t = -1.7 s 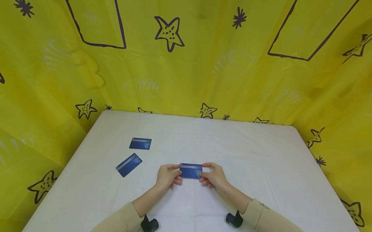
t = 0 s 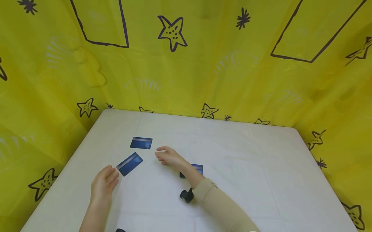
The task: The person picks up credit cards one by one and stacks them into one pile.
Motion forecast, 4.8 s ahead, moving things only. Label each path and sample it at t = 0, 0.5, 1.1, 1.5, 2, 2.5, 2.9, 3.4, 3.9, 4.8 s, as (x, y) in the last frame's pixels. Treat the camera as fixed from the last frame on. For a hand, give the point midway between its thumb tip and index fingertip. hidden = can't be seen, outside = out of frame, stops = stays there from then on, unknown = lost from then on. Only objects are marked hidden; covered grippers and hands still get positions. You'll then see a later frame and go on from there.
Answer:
blue credit card: (130, 164) (130, 164) (130, 163) (130, 164) (130, 164) (133, 164) (135, 162) (143, 157) (155, 154) (180, 159)
left hand: (112, 165) (108, 168) (112, 166) (111, 166) (113, 166) (122, 168) (125, 167) (134, 161) (147, 157) (172, 161)
right hand: (158, 152) (147, 151) (146, 151) (147, 150) (148, 151) (150, 152) (150, 153) (157, 153) (168, 153) (192, 161)

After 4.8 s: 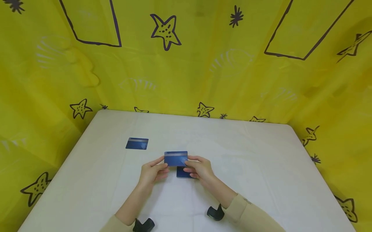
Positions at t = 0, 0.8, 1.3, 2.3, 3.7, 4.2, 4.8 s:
blue credit card: (176, 159) (188, 166) (188, 169) stops
left hand: (168, 161) (181, 167) (181, 170) (181, 171) (181, 172) (178, 169) (147, 148)
right hand: (189, 160) (201, 167) (201, 172) (200, 172) (201, 172) (203, 165) (185, 147)

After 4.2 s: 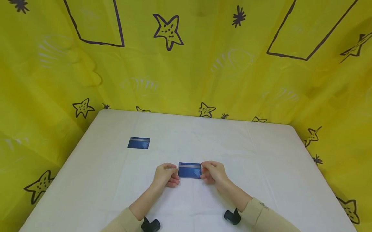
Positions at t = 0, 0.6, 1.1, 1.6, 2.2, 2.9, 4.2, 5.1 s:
blue credit card: (139, 143) (139, 143) (139, 143) (139, 143) (139, 143) (139, 142) (139, 145) (148, 143)
left hand: (179, 169) (148, 148) (125, 141) (120, 137) (125, 137) (127, 138) (131, 144) (141, 145)
right hand: (204, 165) (187, 147) (169, 143) (162, 139) unknown

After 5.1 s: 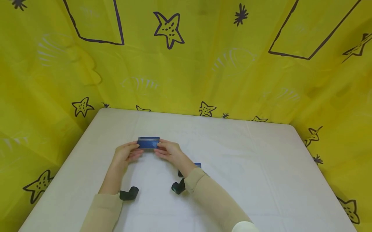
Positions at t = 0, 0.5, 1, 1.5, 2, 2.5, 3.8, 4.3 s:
blue credit card: (148, 142) (158, 143) (168, 147) (178, 153) (186, 161) (190, 167) stops
left hand: (141, 144) (150, 145) (160, 149) (171, 155) (179, 161) (183, 168) (183, 172) (183, 172)
right hand: (160, 142) (171, 143) (181, 147) (191, 154) (199, 162) (203, 168) stops

